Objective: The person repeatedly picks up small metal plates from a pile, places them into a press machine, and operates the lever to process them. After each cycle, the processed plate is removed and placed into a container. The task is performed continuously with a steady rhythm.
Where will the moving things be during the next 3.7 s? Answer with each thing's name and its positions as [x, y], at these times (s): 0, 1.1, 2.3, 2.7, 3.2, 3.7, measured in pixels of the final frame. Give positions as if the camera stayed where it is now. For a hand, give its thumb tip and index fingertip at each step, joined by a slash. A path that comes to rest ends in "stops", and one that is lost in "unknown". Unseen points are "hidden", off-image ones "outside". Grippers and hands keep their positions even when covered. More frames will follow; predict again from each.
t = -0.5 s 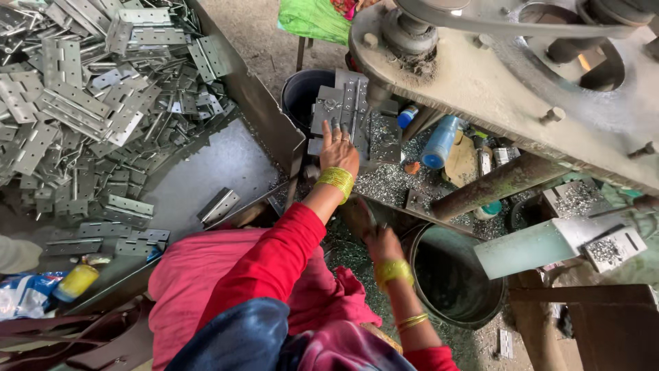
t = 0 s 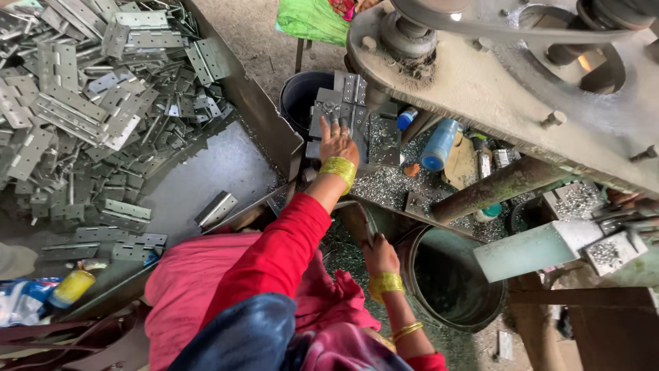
steel hinge plate: [343, 115] [343, 110] [355, 81] [355, 81] hidden hidden
metal press lever: [368, 226] [366, 222] [366, 209] stops
left hand: [351, 145]/[345, 131] [351, 139]/[348, 129] [351, 155]/[349, 157] [348, 162]/[344, 155] [349, 155]/[347, 156] [349, 151]/[346, 145]
right hand: [364, 236]/[376, 235] [365, 239]/[378, 238] [369, 222]/[385, 215] [369, 228]/[378, 227] [370, 226]/[384, 228] [367, 226]/[376, 226]

